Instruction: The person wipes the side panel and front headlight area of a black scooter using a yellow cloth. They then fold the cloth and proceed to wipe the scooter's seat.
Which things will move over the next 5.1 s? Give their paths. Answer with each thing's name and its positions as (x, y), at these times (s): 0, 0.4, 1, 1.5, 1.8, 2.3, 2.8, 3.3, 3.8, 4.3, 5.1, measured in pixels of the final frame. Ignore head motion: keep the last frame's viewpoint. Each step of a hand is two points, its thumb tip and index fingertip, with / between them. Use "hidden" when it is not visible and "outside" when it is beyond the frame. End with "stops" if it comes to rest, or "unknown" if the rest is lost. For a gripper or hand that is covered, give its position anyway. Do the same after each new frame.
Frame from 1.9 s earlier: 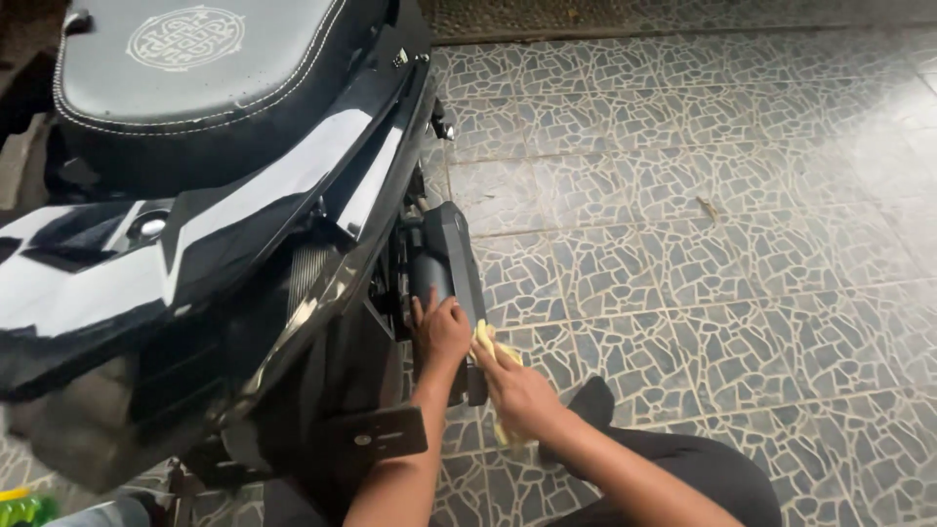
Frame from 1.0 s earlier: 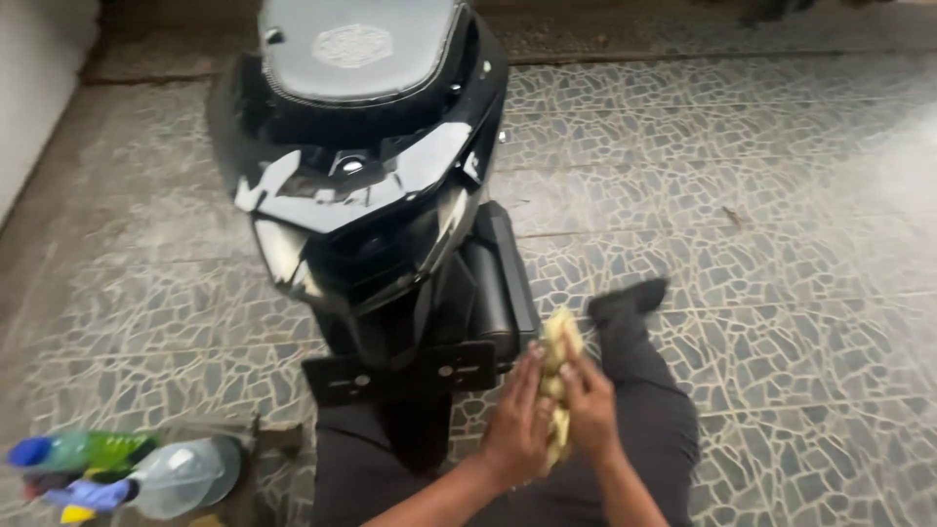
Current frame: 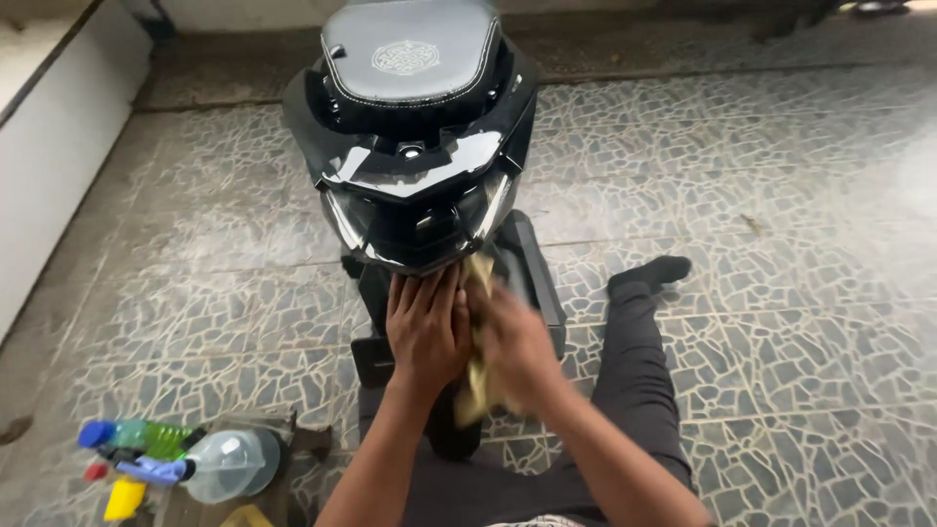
yellow cloth: (477, 344) (479, 325) (496, 355) (490, 343) (498, 333) (466, 353) (488, 340) (502, 334) (519, 324) (498, 310) (530, 398)
left hand: (462, 292)/(461, 262) (448, 292)/(452, 258) (456, 327)/(463, 306) (458, 322)/(454, 289) (453, 331)/(455, 295) (424, 316)/(426, 279) (426, 322)/(396, 286) (443, 310)/(416, 261) (462, 308)/(464, 263) (447, 336)/(440, 265) (571, 437)/(544, 355)
right hand: (487, 330)/(469, 288) (488, 284)/(479, 248) (487, 355)/(492, 295) (490, 334)/(484, 277) (495, 303)/(489, 296) (470, 346)/(469, 353) (501, 323)/(502, 305) (499, 336)/(510, 329) (532, 334)/(543, 319) (490, 307)/(495, 298) (512, 415)/(538, 322)

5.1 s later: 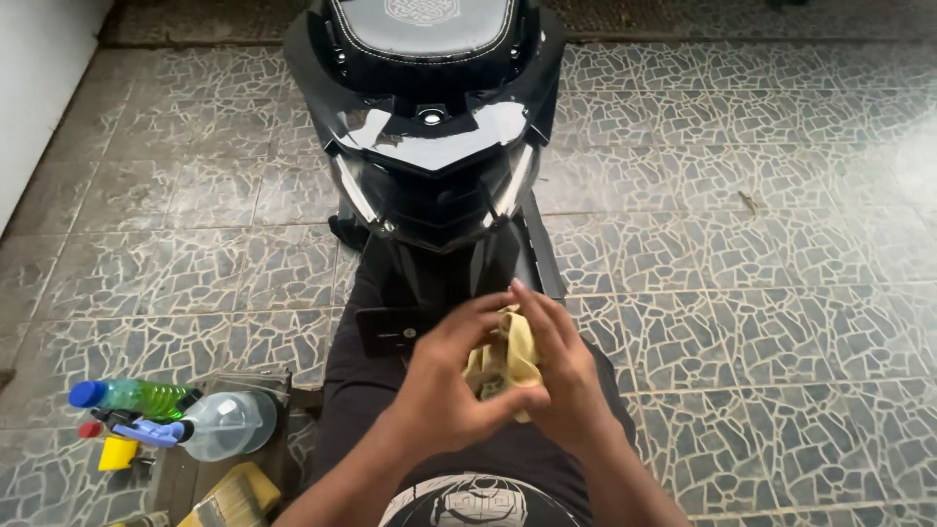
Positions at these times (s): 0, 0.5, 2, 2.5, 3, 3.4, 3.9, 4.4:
yellow cloth: (505, 362) (496, 366) (454, 333) (484, 341) (472, 341) (488, 334) (471, 319) (473, 319)
left hand: (542, 399)/(521, 321) (457, 324)/(498, 303) (345, 268)/(373, 276) (401, 345)/(406, 346) (311, 327)/(377, 372) (360, 336)/(331, 269) (353, 313)/(344, 290) (362, 358)/(355, 320)
right hand: (487, 377)/(517, 289) (530, 383)/(544, 280) (568, 332)/(596, 336) (569, 328)/(583, 258) (605, 346)/(634, 252) (632, 333)/(668, 252) (625, 332)/(628, 302) (639, 341)/(645, 308)

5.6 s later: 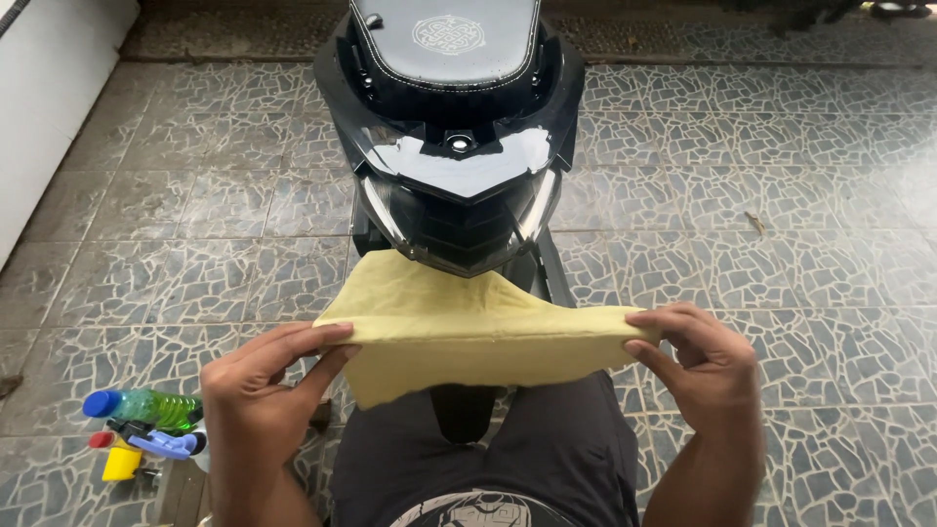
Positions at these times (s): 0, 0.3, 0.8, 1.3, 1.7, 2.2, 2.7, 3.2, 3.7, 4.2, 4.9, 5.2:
yellow cloth: (476, 331) (479, 324) (461, 334) (485, 354) (495, 362) (487, 340) (480, 422) (485, 415) (481, 426) (488, 431) (498, 390) (468, 344)
left hand: (352, 354)/(340, 322) (346, 362)/(334, 332) (333, 383)/(325, 354) (311, 394)/(297, 373) (328, 341)/(319, 322) (295, 342)/(290, 334) (449, 309)/(454, 307) (493, 334)/(493, 319) (506, 350)/(503, 339) (525, 371)/(530, 354) (473, 327)/(462, 314) (429, 295)/(415, 291)
right hand: (628, 349)/(636, 318) (631, 346)/(642, 328) (635, 348)/(644, 335) (690, 352)/(689, 348) (664, 313)/(665, 307) (679, 331)/(677, 331) (541, 347)/(530, 341) (513, 352)/(522, 333) (511, 360)/(525, 328) (509, 369)/(503, 281) (559, 359)/(509, 333) (511, 429)/(511, 316)

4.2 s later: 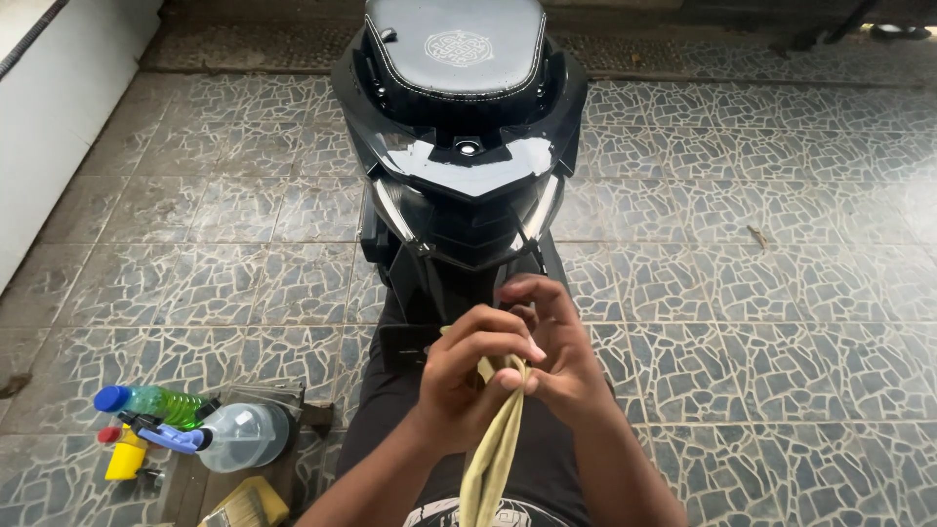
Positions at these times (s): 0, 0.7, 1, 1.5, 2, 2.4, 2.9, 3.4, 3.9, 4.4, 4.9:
yellow cloth: (495, 436) (505, 396) (476, 352) (488, 344) (504, 368) (510, 369) (483, 338) (485, 344) (471, 352) (476, 348) (474, 357)
left hand: (532, 377)/(536, 361) (481, 334)/(470, 321) (439, 303)/(425, 299) (417, 307)/(419, 304) (446, 336)/(469, 299) (453, 331)/(476, 336) (423, 309)/(437, 309) (439, 332)/(416, 268) (433, 323)/(430, 308) (446, 382)/(438, 311) (442, 382)/(431, 344)
right hand: (516, 376)/(511, 290) (565, 367)/(516, 341) (517, 436)/(517, 325) (559, 332)/(557, 321) (587, 309)/(578, 311) (586, 309)/(577, 309) (540, 341)/(588, 256) (534, 360)/(526, 322) (512, 374)/(516, 314) (516, 377)/(525, 305) (519, 376)/(521, 333)

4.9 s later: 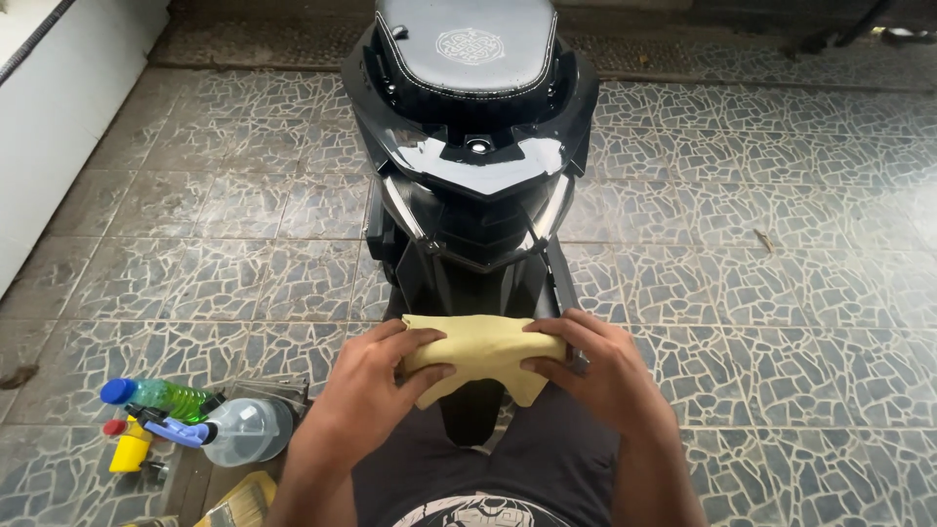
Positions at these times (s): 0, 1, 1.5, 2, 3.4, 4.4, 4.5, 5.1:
yellow cloth: (482, 351) (474, 303) (475, 295) (475, 292) (471, 296) (465, 289) stops
left hand: (450, 376)/(438, 339) (421, 251)/(418, 281) (412, 251)/(394, 255) (428, 263)/(414, 268) (421, 275)/(393, 273) (420, 269)/(414, 250) stops
right hand: (526, 371)/(529, 328) (513, 280)/(526, 259) (521, 253)/(535, 239) (525, 262)/(532, 239) (526, 283)/(529, 243) stops

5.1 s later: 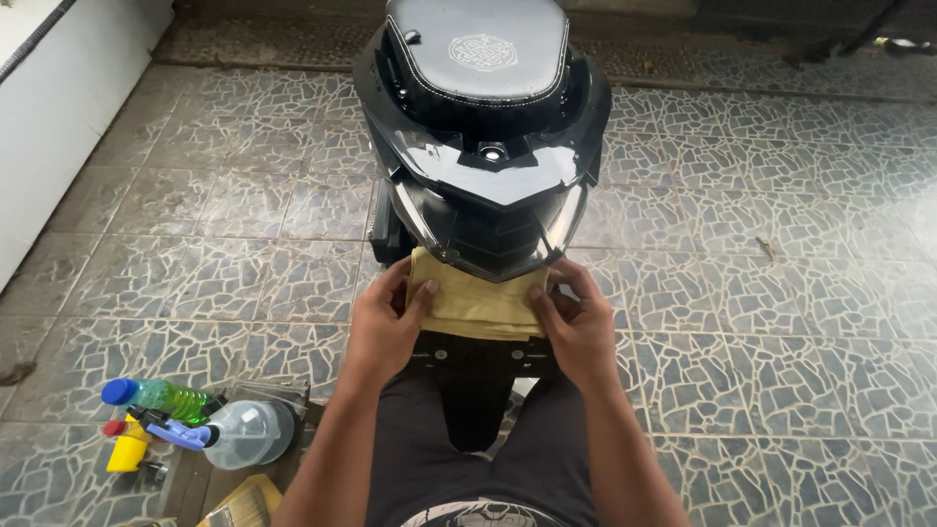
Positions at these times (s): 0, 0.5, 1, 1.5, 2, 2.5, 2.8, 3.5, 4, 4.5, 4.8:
left hand: (433, 288)/(424, 259) (431, 287)/(402, 258) (474, 297)/(436, 256) (476, 303)/(442, 253) (475, 303)/(434, 252) (471, 305)/(434, 252) (471, 307)/(434, 253) (473, 308)/(433, 256) (475, 309)/(423, 256) stops
right hand: (533, 292)/(544, 263) (530, 290)/(542, 265) (496, 294)/(527, 253) (493, 304)/(526, 253) (500, 299)/(526, 248) stops

